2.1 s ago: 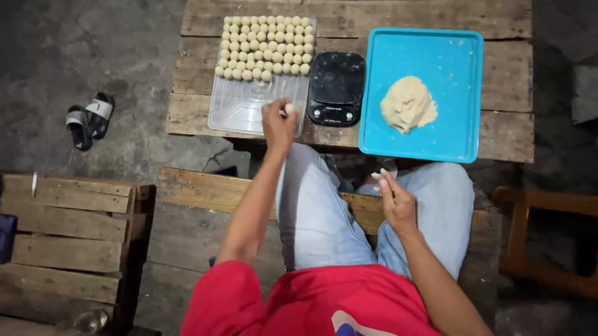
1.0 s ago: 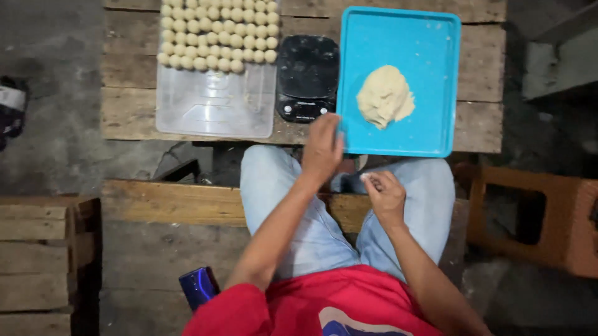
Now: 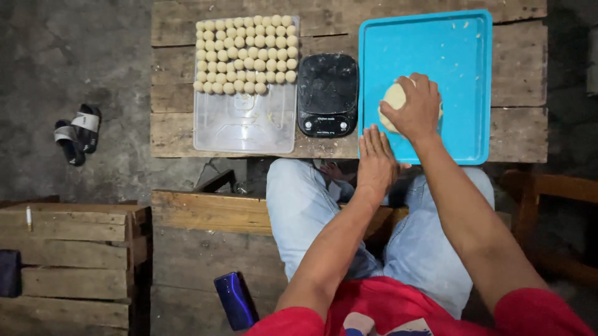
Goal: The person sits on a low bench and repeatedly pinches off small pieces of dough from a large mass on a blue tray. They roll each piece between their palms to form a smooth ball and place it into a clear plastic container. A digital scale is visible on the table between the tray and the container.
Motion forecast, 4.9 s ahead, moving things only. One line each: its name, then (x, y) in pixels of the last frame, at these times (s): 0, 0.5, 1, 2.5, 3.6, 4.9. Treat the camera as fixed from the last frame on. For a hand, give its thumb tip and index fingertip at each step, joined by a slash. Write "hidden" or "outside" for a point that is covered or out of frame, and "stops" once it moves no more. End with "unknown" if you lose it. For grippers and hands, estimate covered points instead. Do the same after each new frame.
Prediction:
small dough ball: hidden hidden hidden hidden (370, 136) (327, 86)
large dough mass: (404, 105) (413, 110) (408, 110) (413, 113) (417, 110) (410, 107)
left hand: (409, 165)/(382, 133) (403, 164)/(382, 134) (409, 168)/(382, 135) (406, 163)/(382, 133) (376, 139)/(374, 134) (389, 165)/(391, 162)
right hand: (380, 103)/(397, 81) (404, 129)/(412, 115) (402, 104)/(417, 90) (408, 133)/(416, 124) (420, 174)/(418, 161) (413, 121)/(421, 120)

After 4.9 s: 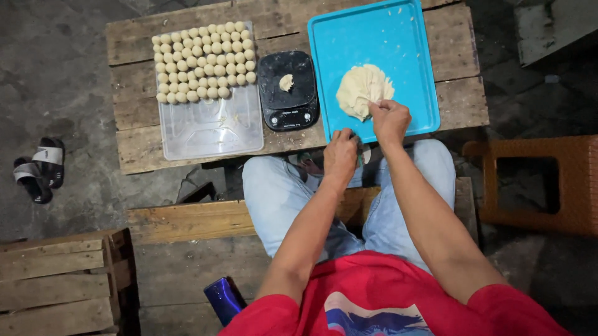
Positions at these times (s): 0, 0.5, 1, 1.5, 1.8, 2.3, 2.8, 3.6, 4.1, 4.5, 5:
small dough ball: (286, 83) (286, 83) (286, 83) (286, 83) (286, 83) (286, 83) (289, 81) (353, 189) (345, 198) hidden hidden
left hand: (355, 148)/(357, 144) (359, 143)/(355, 144) (358, 144)/(357, 140) (287, 83)/(285, 83) (309, 114)/(301, 105) (298, 127)/(297, 128) (287, 82)/(280, 80) (354, 194)/(350, 184) (333, 180)/(349, 173) (353, 190)/(366, 182) (336, 174)/(354, 168)
right hand: (370, 105)/(377, 103) (375, 135)/(377, 134) (383, 139)/(363, 145) (369, 163)/(361, 166) (363, 165)/(358, 165) (355, 171)/(356, 170) (356, 173)/(357, 172) (354, 205)/(361, 185) (344, 204)/(344, 196) (348, 193)/(345, 158) (316, 244)/(301, 200)

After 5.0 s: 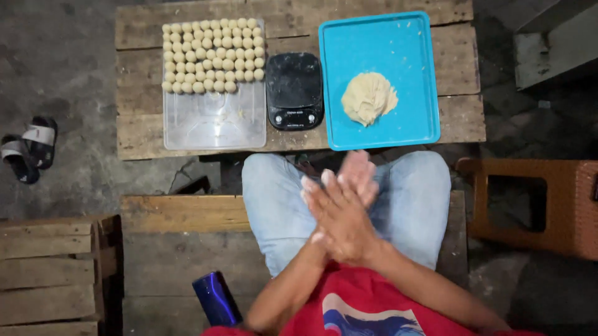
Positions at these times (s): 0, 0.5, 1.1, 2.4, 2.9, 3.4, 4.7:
small dough ball: hidden hidden hidden (349, 185) (314, 178) (283, 186) (298, 69)
left hand: (336, 174)/(355, 170) (355, 229)/(336, 190) (315, 166)/(351, 164) (337, 170)/(357, 158) (312, 177)/(321, 167) (293, 190)/(288, 169) (298, 69)/(297, 59)
right hand: (314, 241)/(303, 196) (324, 211)/(317, 176) (327, 204)/(321, 163) (353, 161)/(358, 122) (425, 181)/(407, 145) (472, 164)/(439, 119) (373, 83)/(384, 50)

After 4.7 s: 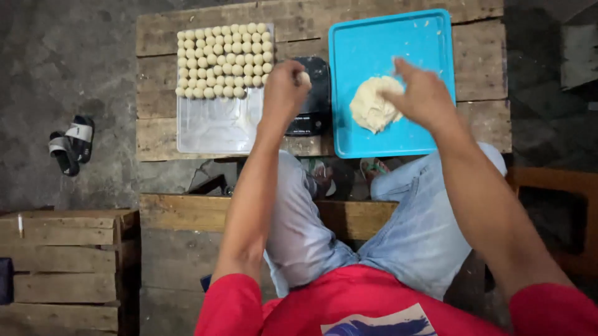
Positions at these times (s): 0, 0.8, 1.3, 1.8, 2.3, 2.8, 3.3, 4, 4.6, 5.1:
small dough ball: (303, 79) (303, 84) (301, 85) (303, 80) (248, 85) (251, 92) stops
large dough mass: (377, 104) (377, 104) (377, 104) (377, 104) (377, 104) (377, 98) (384, 97) (376, 100) (375, 91) (373, 75)
blue plastic tray: (392, 84) (396, 83) (401, 74) (395, 77) (390, 75) (390, 75) (387, 71) (391, 75) (381, 54) (381, 54)
left hand: (304, 78)/(303, 68) (305, 90)/(302, 78) (302, 90)/(300, 79) (306, 85)/(302, 69) (247, 91)/(246, 77) (256, 102)/(247, 86) (352, 108)/(350, 105) (373, 155)/(371, 144) (369, 138)/(372, 137) (368, 97)/(357, 74)
right hand: (381, 93)/(396, 58) (353, 148)/(353, 146) (354, 140)/(352, 139) (360, 154)/(356, 144) (357, 126)/(362, 109) (373, 109)/(379, 93) (399, 95)/(403, 76) (377, 101)/(377, 86) (381, 88)/(385, 83) (376, 61)/(383, 58)

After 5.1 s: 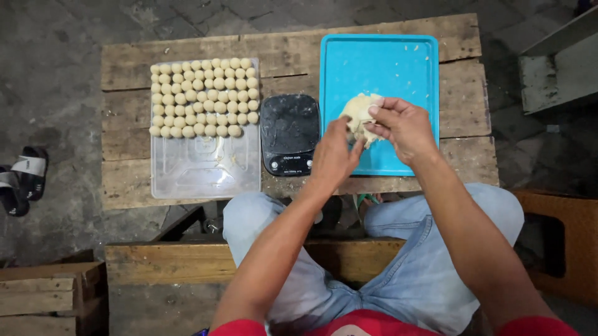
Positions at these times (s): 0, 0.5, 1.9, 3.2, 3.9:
small dough ball: hidden (332, 110) (292, 126) (292, 126) (301, 123)
left hand: (362, 142)/(349, 119) (331, 114)/(329, 106) (355, 172)/(357, 174) (289, 123)/(290, 123) (298, 126)/(291, 120)
right hand: (370, 108)/(376, 104) (367, 106)/(367, 100) (369, 136)/(372, 124) (369, 108)/(369, 94) (360, 115)/(362, 108)

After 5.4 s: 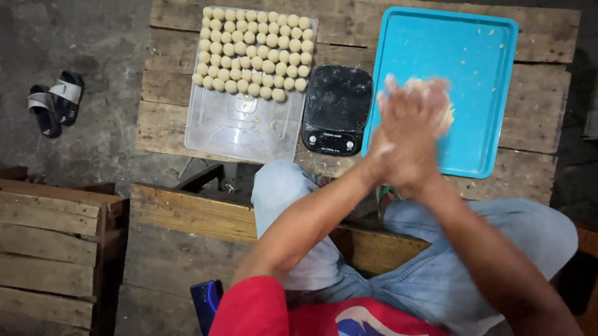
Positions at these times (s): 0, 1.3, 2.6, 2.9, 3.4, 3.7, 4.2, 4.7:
small dough ball: hidden hidden hidden hidden hidden (400, 118) (329, 56) (285, 87)
left hand: (416, 160)/(414, 134) (409, 129)/(421, 105) (406, 67)/(441, 70) (385, 81)/(421, 66) (403, 102)/(428, 102) (396, 88)/(420, 88) (339, 67)/(341, 53) (282, 96)/(286, 83)
right hand: (385, 141)/(394, 91) (383, 136)/(383, 84) (377, 142)/(381, 92) (368, 144)/(372, 96) (405, 102)/(426, 55) (402, 97)/(429, 52) (446, 124)/(454, 87) (425, 130)/(436, 103)

